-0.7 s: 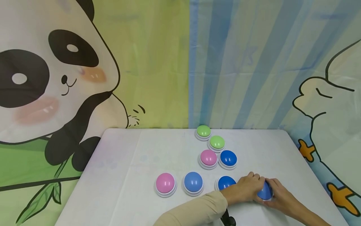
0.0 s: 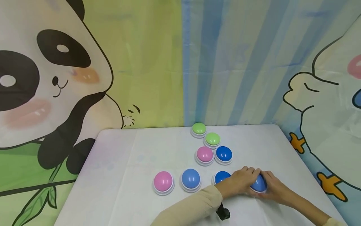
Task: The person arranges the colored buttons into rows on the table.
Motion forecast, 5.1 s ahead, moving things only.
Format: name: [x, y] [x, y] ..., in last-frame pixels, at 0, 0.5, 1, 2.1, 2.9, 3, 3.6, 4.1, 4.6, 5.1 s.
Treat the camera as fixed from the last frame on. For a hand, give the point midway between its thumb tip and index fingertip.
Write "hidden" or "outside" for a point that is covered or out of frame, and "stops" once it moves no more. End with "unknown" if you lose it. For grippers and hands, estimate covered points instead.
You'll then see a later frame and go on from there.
green button: [212, 139] [212, 139] [212, 139] [210, 138] [205, 152] [205, 156] [202, 173] [172, 172] [160, 191] [160, 210]
left hand: [259, 185] [222, 147] [209, 141] [205, 139] [201, 155] [202, 159] [196, 177] [168, 177] [155, 195] [155, 213]
right hand: [257, 186] [238, 158] [213, 142] [210, 140] [205, 156] [205, 159] [200, 177] [173, 178] [163, 196] [164, 215]

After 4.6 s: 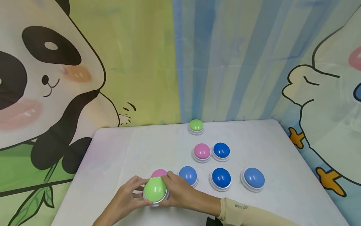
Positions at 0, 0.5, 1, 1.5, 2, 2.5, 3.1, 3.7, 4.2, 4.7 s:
green button: [155, 190] [155, 209] [158, 212] stops
left hand: [150, 194] [150, 213] [154, 216] [154, 217] [155, 216] [153, 215] [150, 191] [183, 129] [192, 129] [193, 129]
right hand: [158, 195] [160, 214] [164, 218] [162, 218] [162, 218] [161, 217] [177, 189] [200, 125] [200, 129] [198, 129]

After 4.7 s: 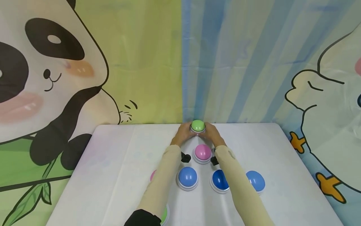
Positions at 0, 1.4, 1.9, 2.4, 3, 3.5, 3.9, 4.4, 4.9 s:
green button: [197, 126] [204, 140] [211, 145] [205, 151] [194, 162] [191, 193] [190, 202] [190, 206] [190, 207]
left hand: [194, 130] [199, 143] [206, 147] [200, 154] [187, 167] [185, 200] [183, 209] stops
right hand: [200, 130] [207, 145] [214, 151] [209, 158] [197, 170] [195, 200] [194, 210] [193, 212] [193, 214]

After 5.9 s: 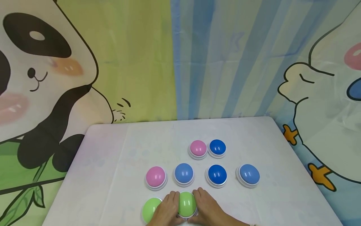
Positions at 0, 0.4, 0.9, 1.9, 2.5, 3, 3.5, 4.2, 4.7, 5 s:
pink button: [198, 149] [198, 149] [198, 149] [198, 149] [198, 149] [197, 149] [197, 146] [207, 147] [209, 159] [209, 175]
left hand: [181, 209] [181, 208] [180, 207] [178, 197] [188, 146] [193, 146] [195, 148] [204, 148] [206, 162] [208, 178]
right hand: [188, 211] [188, 211] [188, 211] [192, 209] [193, 148] [199, 149] [198, 149] [207, 148] [209, 162] [209, 178]

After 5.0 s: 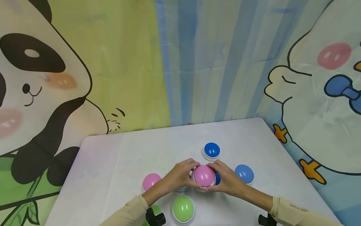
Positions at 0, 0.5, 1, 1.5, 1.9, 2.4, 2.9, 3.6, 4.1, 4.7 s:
pink button: [204, 176] [220, 183] [224, 202] [222, 207] stops
dark blue button: [212, 151] [212, 151] [212, 151] [212, 151] [212, 151] [212, 151] [212, 151] [211, 150] [212, 148] [226, 145]
left hand: [202, 179] [219, 187] [222, 206] [220, 211] [221, 210] [220, 210] [215, 203] [210, 151] [211, 149] [224, 147]
right hand: [203, 179] [219, 188] [221, 206] [220, 211] [219, 211] [219, 210] [221, 206] [212, 151] [212, 149] [227, 147]

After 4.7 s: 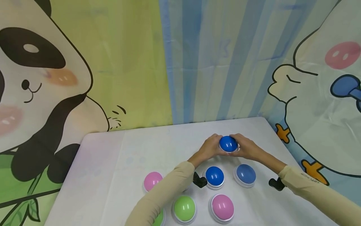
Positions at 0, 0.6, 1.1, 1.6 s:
dark blue button: [228, 144] [235, 170] [255, 193] [258, 203]
left hand: [226, 147] [231, 173] [251, 196] [257, 208]
right hand: [229, 146] [233, 173] [251, 198] [255, 207]

